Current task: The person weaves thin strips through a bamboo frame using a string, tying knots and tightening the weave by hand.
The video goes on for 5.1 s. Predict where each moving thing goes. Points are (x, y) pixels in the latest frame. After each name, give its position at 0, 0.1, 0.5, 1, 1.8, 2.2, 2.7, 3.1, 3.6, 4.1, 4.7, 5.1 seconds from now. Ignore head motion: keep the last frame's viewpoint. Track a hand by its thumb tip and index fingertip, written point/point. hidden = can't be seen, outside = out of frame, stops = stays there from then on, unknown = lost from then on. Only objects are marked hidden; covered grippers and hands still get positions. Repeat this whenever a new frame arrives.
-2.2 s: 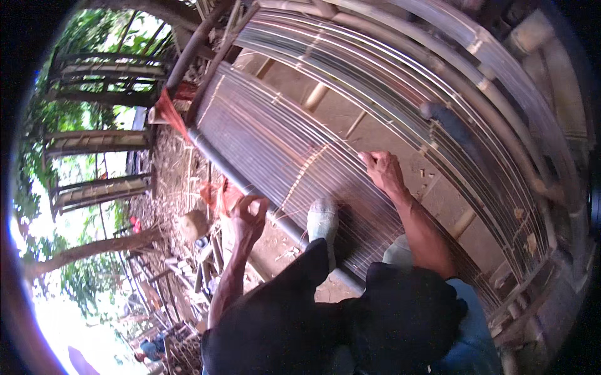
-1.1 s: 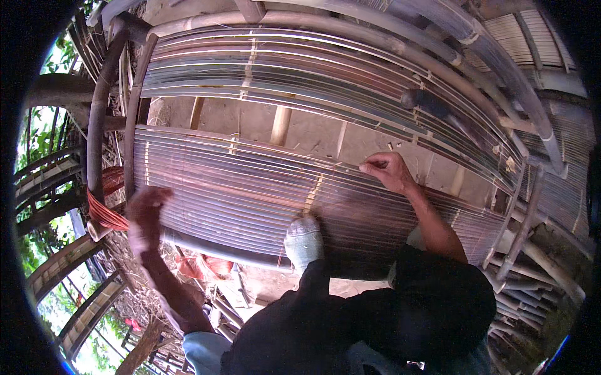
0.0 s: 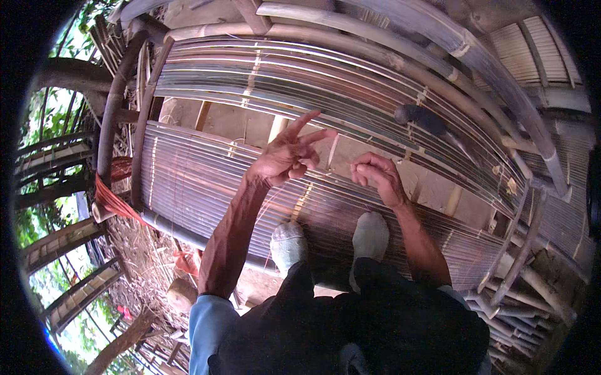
thin orange string: (331, 172) (335, 174) (304, 177) (305, 179) (321, 178) (288, 240) (317, 181) stops
left hand: (314, 150)/(321, 119) (328, 167)/(328, 121) (214, 174)/(217, 163) (112, 323)/(106, 321) (298, 192)/(294, 185) (211, 268)/(210, 266) (303, 197)/(294, 188) (296, 198)/(292, 192) (293, 195)/(290, 192) (296, 203)/(295, 197) (300, 204)/(298, 203) (299, 207)/(298, 199)
right hand: (360, 168)/(351, 170) (357, 170)/(349, 174) (358, 149)/(352, 152) (350, 149)/(349, 151) (340, 177)/(345, 181) (337, 174)/(344, 152) (334, 176)/(330, 175) (335, 176)/(334, 175) stops

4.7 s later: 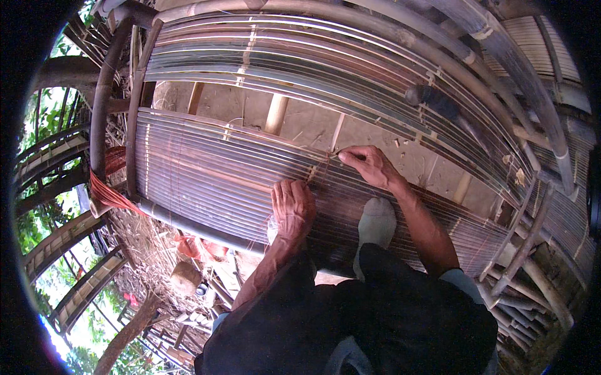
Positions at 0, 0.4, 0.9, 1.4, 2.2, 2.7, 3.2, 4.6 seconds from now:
thin orange string: (319, 163) (319, 162) (308, 175) (298, 189) hidden hidden hidden hidden
left hand: (302, 187)/(300, 186) (301, 191)/(301, 182) (271, 201)/(285, 216) (230, 209)/(238, 226) (173, 195)/(161, 188) (176, 114)/(170, 110) (184, 139)/(174, 131) (119, 268)/(118, 263)
right hand: (341, 156)/(341, 155) (342, 156)/(343, 156) (341, 157)/(340, 156) (343, 163)/(348, 165) (352, 143)/(360, 145) (380, 140)/(385, 136) (376, 117)/(380, 97) (236, 103)/(253, 101)

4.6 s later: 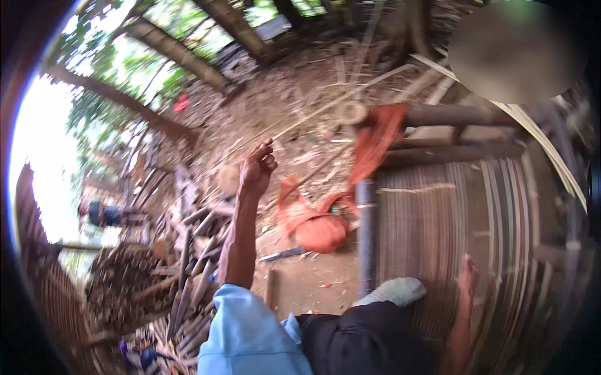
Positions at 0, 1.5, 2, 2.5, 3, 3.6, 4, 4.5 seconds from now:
thin orange string: hidden hidden hidden (454, 234) (428, 233) (450, 233) (438, 227) (424, 223)
left hand: (258, 150)/(265, 148) (390, 161)/(394, 155) (205, 159)/(204, 151) (443, 231)/(445, 220) (406, 217)/(396, 222) (443, 226)/(445, 219) (424, 219)/(417, 218) (398, 203)/(385, 209)
right hand: (465, 253)/(462, 255) (479, 236)/(476, 236) (464, 242)/(467, 240) (455, 249)/(448, 252) (456, 250)/(450, 252) (452, 244)/(462, 236) (455, 241)/(457, 231) (456, 240)/(452, 230)

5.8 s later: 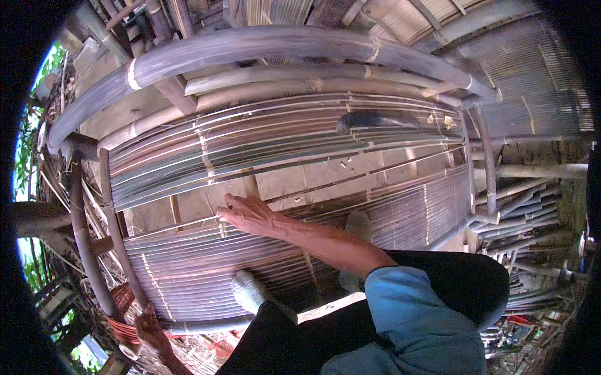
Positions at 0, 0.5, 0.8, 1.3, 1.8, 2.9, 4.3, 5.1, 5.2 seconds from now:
thin orange string: hidden hidden hidden (177, 215) (179, 220) (134, 304) (167, 271) (185, 244) (186, 246)
long thin bamboo slat: (282, 197) (279, 209) (285, 208) (240, 219) stops
left hand: (136, 315)/(145, 316) (99, 328)/(97, 316) (98, 295)/(94, 284) (162, 218)/(164, 214) (167, 221)/(163, 210) (126, 342)/(145, 344) (159, 304)/(147, 305) (174, 259)/(179, 259) (173, 263)/(180, 264)
right hand: (229, 220)/(223, 210) (229, 225)/(225, 219) (220, 223)/(228, 223) (199, 217)/(200, 210) (188, 213)/(190, 214) (159, 251)/(136, 235) (189, 236)/(189, 226) (195, 222)/(203, 224) (195, 223)/(204, 224)

